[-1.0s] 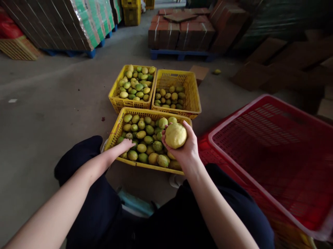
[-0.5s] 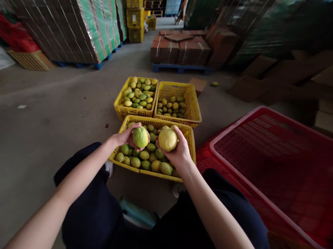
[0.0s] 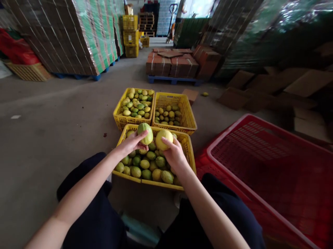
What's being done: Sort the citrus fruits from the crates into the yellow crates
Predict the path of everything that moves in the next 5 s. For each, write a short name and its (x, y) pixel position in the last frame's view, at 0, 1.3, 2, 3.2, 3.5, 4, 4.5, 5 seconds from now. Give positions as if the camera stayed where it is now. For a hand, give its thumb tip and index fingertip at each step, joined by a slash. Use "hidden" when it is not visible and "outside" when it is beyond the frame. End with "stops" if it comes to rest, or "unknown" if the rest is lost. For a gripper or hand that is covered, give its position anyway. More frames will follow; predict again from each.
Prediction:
round yellow lemon: (164, 139) (158, 137) (163, 132) (157, 138) (159, 139) (147, 135) (136, 131) (133, 134)
green striped lemon: (145, 133) (144, 139) (143, 131) (138, 135) (138, 135) (140, 145) (136, 143) (146, 134)
left hand: (150, 129)/(151, 134) (150, 138)/(148, 131) (136, 121)/(148, 126) (135, 123)/(141, 127) (136, 125)/(142, 125) unknown
right hand: (161, 137)/(165, 133) (157, 130)/(158, 126) (163, 122)/(163, 124) (162, 127)/(159, 129) (163, 126)/(160, 129) (144, 136)/(143, 135) (133, 151)/(137, 136) (143, 141)/(149, 127)

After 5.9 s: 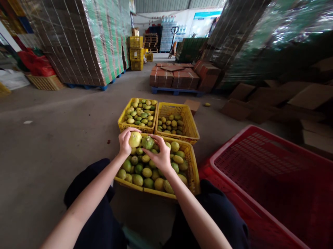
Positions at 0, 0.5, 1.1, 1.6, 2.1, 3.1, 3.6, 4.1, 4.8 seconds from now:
round yellow lemon: (135, 139) (136, 136) (145, 147) (147, 149) (154, 145) (158, 142) (160, 143) (159, 146) (157, 145)
green striped lemon: (148, 142) (150, 145) (142, 139) (137, 135) (140, 139) (139, 138) (140, 137) (142, 139) (144, 142)
left hand: (130, 130)/(137, 132) (132, 130)/(138, 131) (141, 135)/(147, 134) (133, 126)/(140, 124) (135, 125)/(138, 131) (135, 131)/(139, 132) (136, 130)/(140, 131) (137, 131)/(144, 131) (140, 127)/(145, 135)
right hand: (143, 149)/(149, 137) (152, 138)/(152, 140) (141, 148)/(144, 139) (138, 153)/(146, 138) (142, 149)/(154, 136) (163, 133)/(158, 135) (166, 133)/(160, 137) (165, 135)/(156, 138) (169, 133)/(159, 136)

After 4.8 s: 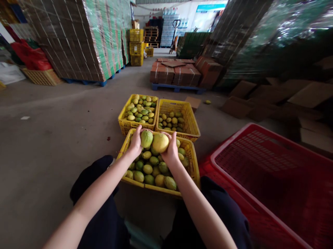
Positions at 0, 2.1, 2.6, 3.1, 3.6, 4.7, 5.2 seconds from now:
green striped lemon: (146, 139) (127, 163) hidden hidden hidden hidden hidden
large yellow-green lemon: hidden hidden hidden hidden (155, 141) (194, 148) (192, 149)
left hand: (143, 124)/(148, 133) (130, 162)/(127, 162) (134, 164)/(132, 161) (129, 151)/(126, 150) (131, 155)/(129, 152) unknown

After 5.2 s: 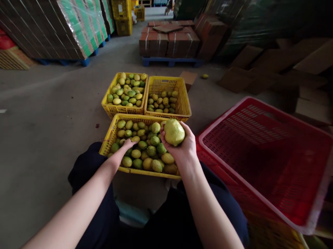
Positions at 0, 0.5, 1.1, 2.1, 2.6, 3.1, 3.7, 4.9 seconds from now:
large yellow-green lemon: (174, 132) (174, 132) (149, 129) (142, 137) (141, 130) (144, 125) (147, 124) (145, 126)
oval yellow lemon: (136, 137) (137, 134) (126, 132) (121, 131) (129, 127) (130, 122) (128, 120) (128, 120)
right hand: (179, 122)/(172, 120) (178, 121)/(174, 120) (153, 117)/(151, 118) (137, 142)/(140, 127) (142, 120)/(141, 123) (146, 113)/(144, 115) (154, 113)/(147, 116) (148, 117)/(144, 118)

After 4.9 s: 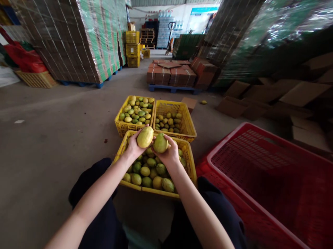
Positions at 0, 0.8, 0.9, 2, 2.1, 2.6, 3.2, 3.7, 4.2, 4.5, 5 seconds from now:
large yellow-green lemon: (160, 143) (161, 146) (163, 144) (174, 144) (175, 144) (158, 141) (138, 139) (145, 146) (144, 144) (144, 144) (142, 140)
oval yellow lemon: (145, 137) (146, 129) (148, 130) (156, 138) (154, 139) (152, 147) (146, 154) (160, 146) (158, 145) stops
left hand: (143, 129)/(148, 124) (147, 127)/(149, 125) (152, 132)/(148, 125) (154, 134)/(157, 133) (152, 133)/(157, 134) (147, 134)/(153, 135) (134, 127)/(147, 135) (142, 136)/(154, 141) (140, 133)/(152, 140) (141, 132)/(149, 140) (140, 132)/(144, 131)
right hand: (164, 135)/(160, 136) (159, 144)/(163, 138) (159, 148)/(167, 138) (178, 140)/(178, 135) (178, 139)/(178, 134) (160, 141)/(156, 135) (146, 157)/(142, 144) (155, 153)/(158, 138) (153, 151)/(157, 138) (153, 151)/(157, 137) (151, 141)/(158, 137)

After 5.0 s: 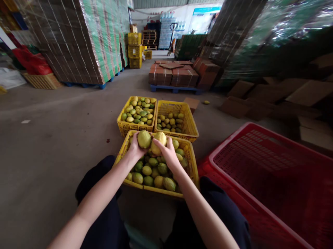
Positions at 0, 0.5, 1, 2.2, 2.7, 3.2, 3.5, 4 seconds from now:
large yellow-green lemon: (144, 139) (142, 137) (140, 139) (147, 135) (147, 137) (148, 145) (147, 149) (163, 138)
oval yellow lemon: (159, 142) (157, 140) (157, 142) (163, 139) (167, 138) (156, 135) (149, 133) (145, 135)
left hand: (141, 131)/(146, 130) (138, 126)/(144, 127) (135, 127)/(144, 131) (142, 123)/(148, 124) (144, 128)/(148, 126) (145, 132)/(150, 134) (137, 121)/(149, 129) (138, 122)/(147, 124)
right hand: (153, 139)/(160, 136) (151, 140)/(157, 136) (150, 147)/(156, 134) (169, 132)/(163, 133) (173, 130)/(167, 131) (142, 150)/(148, 135) (144, 155)/(145, 142) (160, 137)/(164, 131)

